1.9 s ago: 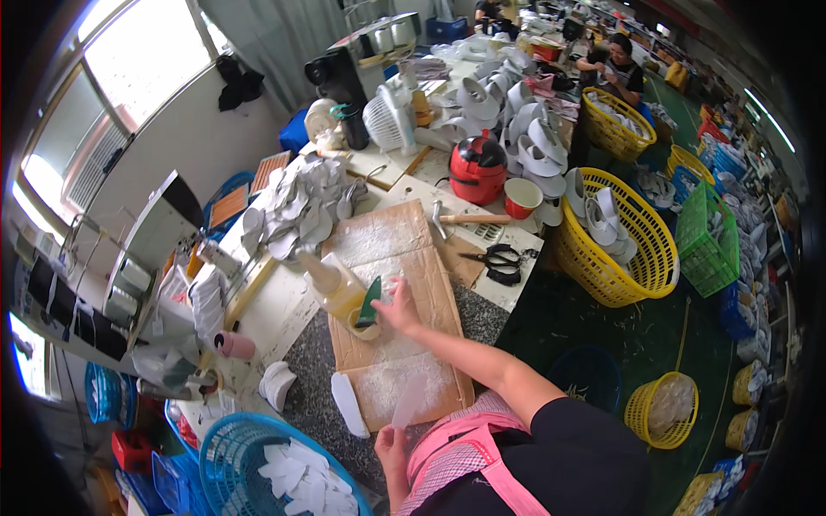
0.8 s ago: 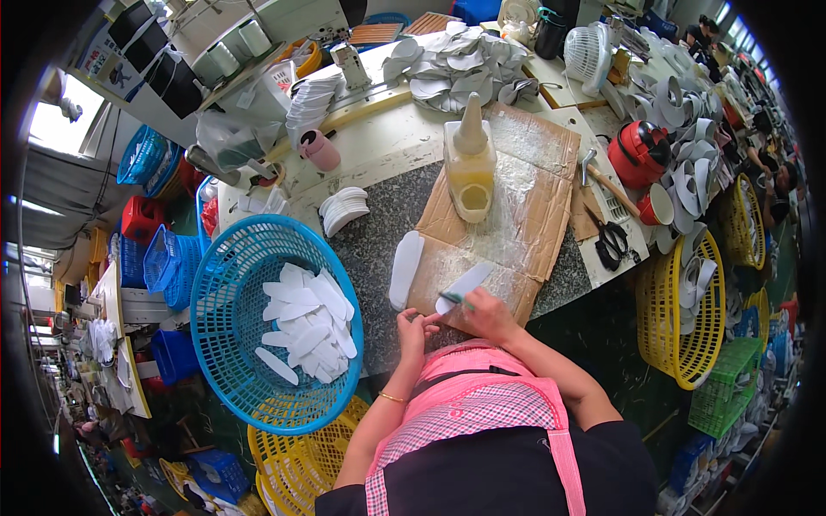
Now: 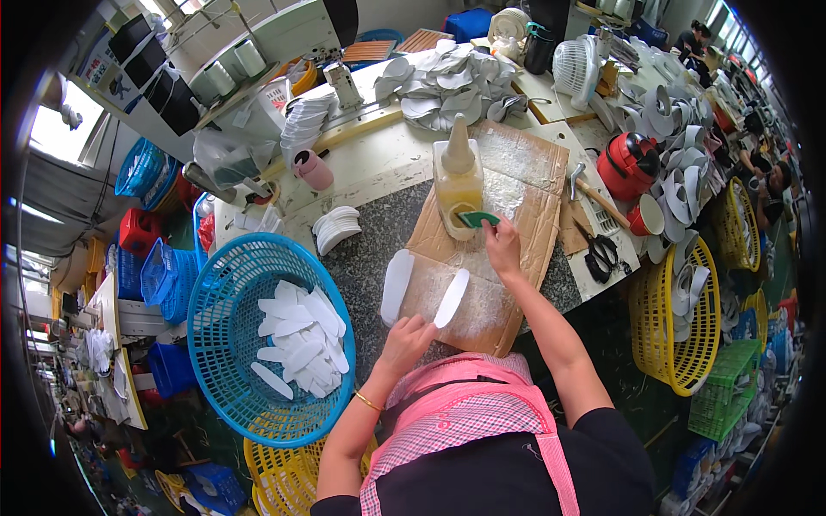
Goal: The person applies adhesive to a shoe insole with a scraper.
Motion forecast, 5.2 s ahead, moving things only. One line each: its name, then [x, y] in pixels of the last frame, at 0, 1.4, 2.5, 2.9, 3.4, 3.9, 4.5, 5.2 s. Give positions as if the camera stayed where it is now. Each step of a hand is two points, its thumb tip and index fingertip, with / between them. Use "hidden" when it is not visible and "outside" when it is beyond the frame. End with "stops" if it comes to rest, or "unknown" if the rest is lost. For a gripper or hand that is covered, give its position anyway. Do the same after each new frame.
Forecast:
green scraper: [479, 219] [475, 217] [467, 294] [485, 281] [473, 217] [465, 296] [486, 230] [467, 213]
white insole piece: hidden [394, 284] [451, 307] [456, 303] [438, 286] [455, 294] [404, 294] hidden
left hand: [431, 332]/[431, 331] [382, 317]/[373, 319] [421, 320]/[412, 321] [423, 328]/[409, 326] [422, 309]/[403, 309] [438, 336]/[436, 338] [383, 325]/[368, 341] [430, 337]/[426, 328]
right hand: [482, 226]/[482, 223] [481, 224]/[478, 218] [475, 303]/[471, 293] [490, 295]/[486, 285] [482, 223]/[477, 214] [473, 309]/[471, 301] [492, 234]/[489, 227] [492, 314]/[489, 328]

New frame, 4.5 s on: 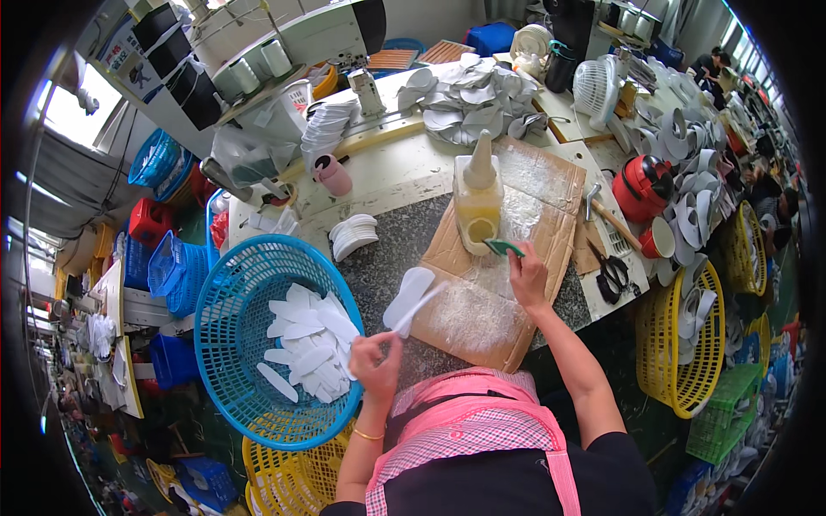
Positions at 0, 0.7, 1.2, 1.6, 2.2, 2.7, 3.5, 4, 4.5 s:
green scraper: [503, 248] [485, 230] stops
left hand: [396, 336]/[380, 351] [441, 351]/[437, 342] [476, 355]/[467, 319] [478, 366]/[476, 330] [476, 364]/[464, 322] [473, 364]/[465, 323] [503, 380]/[499, 340] [525, 370]/[525, 334] [549, 361]/[555, 329]
right hand: [508, 251]/[506, 245] [503, 331]/[498, 344] [470, 310]/[450, 311] [460, 328]/[445, 333] [452, 333]/[449, 341] [463, 319]/[470, 331] [504, 342]/[496, 346] [521, 326]/[512, 331] [537, 315]/[543, 332]

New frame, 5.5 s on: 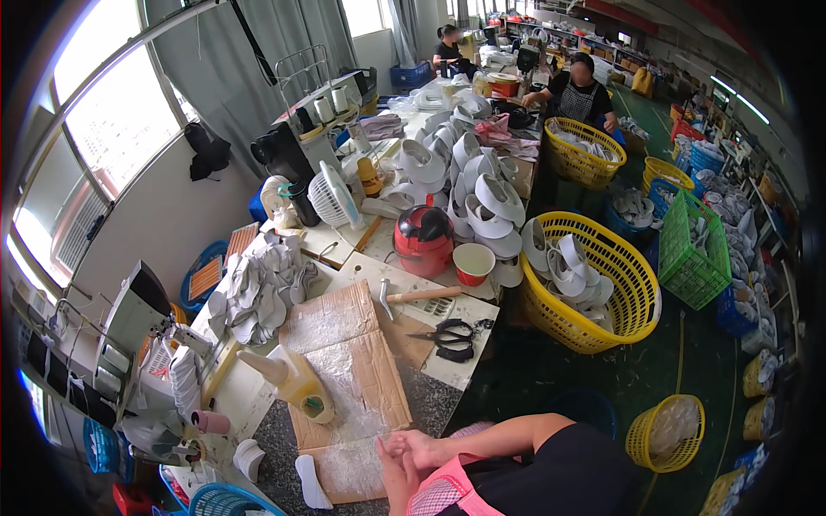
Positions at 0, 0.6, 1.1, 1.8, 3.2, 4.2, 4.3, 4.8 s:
left hand: [410, 454]/[380, 436] [437, 457]/[408, 436] [439, 457]/[428, 437] [446, 465]/[445, 453] [432, 514]/[431, 503] [427, 474]/[426, 468] [427, 474]/[426, 467] [423, 469]/[425, 459]
right hand: [390, 435]/[404, 439] [412, 433]/[410, 439] [410, 428]/[428, 442] [430, 444]/[422, 450] [413, 483]/[422, 488] [396, 442]/[409, 447] [395, 442]/[409, 447] [395, 440]/[399, 450]

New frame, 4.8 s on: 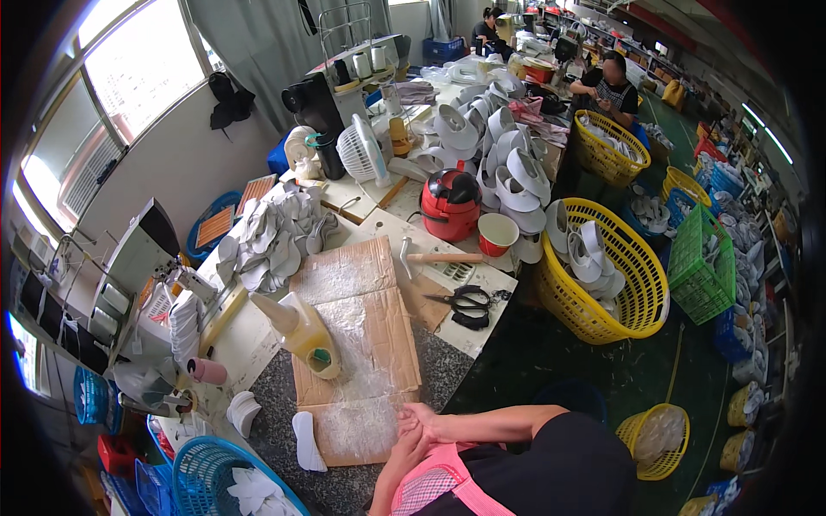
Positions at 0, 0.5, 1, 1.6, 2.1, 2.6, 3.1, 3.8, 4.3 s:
green scraper: [320, 357] [320, 357] [320, 357] [320, 357] [320, 357] [320, 357] [330, 357] [360, 434] [342, 356]
white insole piece: hidden hidden hidden hidden hidden [322, 436] [327, 432] [366, 411] [347, 408]
glue-stained cardboard sheet: [354, 347] [354, 347] [354, 347] [359, 355] [352, 353] [336, 357] stops
left hand: [425, 437]/[428, 427] [427, 426]/[426, 420] [422, 437]/[428, 436] [374, 466]/[379, 468] [388, 453]/[383, 450] [327, 467]/[328, 471] [332, 454]/[335, 455] [352, 457]/[352, 456] [340, 435]/[321, 447]
right hand: [399, 404]/[403, 415] [403, 399]/[402, 413] [400, 406]/[410, 413] [410, 348]/[414, 342] [403, 326]/[405, 317] [375, 334]/[375, 315] [341, 355]/[336, 354] [376, 437]/[364, 435] [352, 355]/[352, 351]

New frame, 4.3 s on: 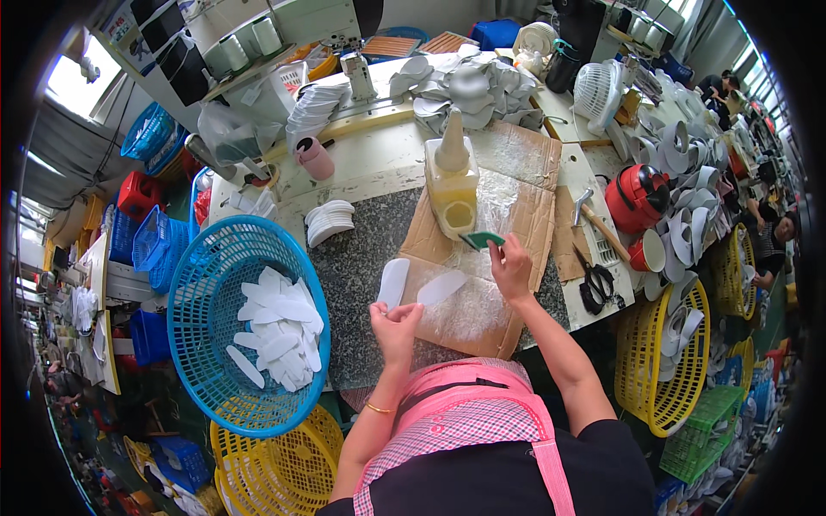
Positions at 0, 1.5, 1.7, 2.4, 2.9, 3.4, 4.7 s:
green scraper: [483, 240] [484, 254] [474, 221] [494, 274] [440, 334] [489, 262] [474, 234]
white insole piece: [441, 288] [288, 302] hidden hidden hidden hidden hidden
white insole piece: hidden [391, 294] [388, 295] [442, 301] [450, 306] [450, 297] hidden
left hand: [419, 308]/[389, 306] [287, 312]/[277, 328] [377, 322]/[366, 320] [416, 323]/[414, 321] [401, 329]/[400, 330] [423, 314]/[396, 312] [375, 322]/[358, 342]
right hand: [491, 246]/[492, 242] [496, 256]/[498, 258] [485, 222]/[484, 218] [502, 276]/[500, 282] [453, 328]/[452, 322] [497, 264]/[498, 260] [484, 238]/[481, 231]

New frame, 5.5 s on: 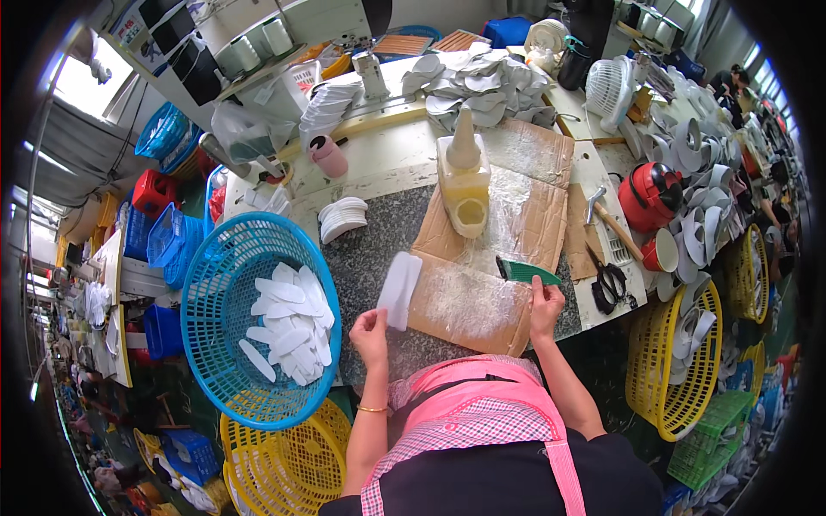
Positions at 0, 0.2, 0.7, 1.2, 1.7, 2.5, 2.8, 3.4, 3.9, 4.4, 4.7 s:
green scraper: [527, 272] [468, 307] [477, 300] [489, 217] [461, 320] [490, 262] [519, 244] [556, 236] [514, 304] [526, 294] [533, 262]
white insole piece: [394, 285] [465, 302] [463, 306] [447, 276] [458, 291] [447, 297] [306, 294] hidden hidden hidden hidden
left hand: [383, 311]/[381, 313] [439, 325]/[431, 320] [428, 325]/[414, 326] [418, 304]/[394, 306] [443, 338]/[440, 343] [426, 328]/[415, 335] [310, 308]/[296, 321] [417, 339]/[418, 325] stops
right hand: [532, 278]/[528, 283] [485, 303]/[486, 304] [491, 307]/[490, 300] [501, 221]/[500, 216] [472, 321]/[473, 317] [502, 266]/[501, 261] [527, 251]/[524, 244] [564, 236]/[567, 235] [524, 314]/[519, 304] [536, 295]/[537, 289] [533, 245]/[539, 249]

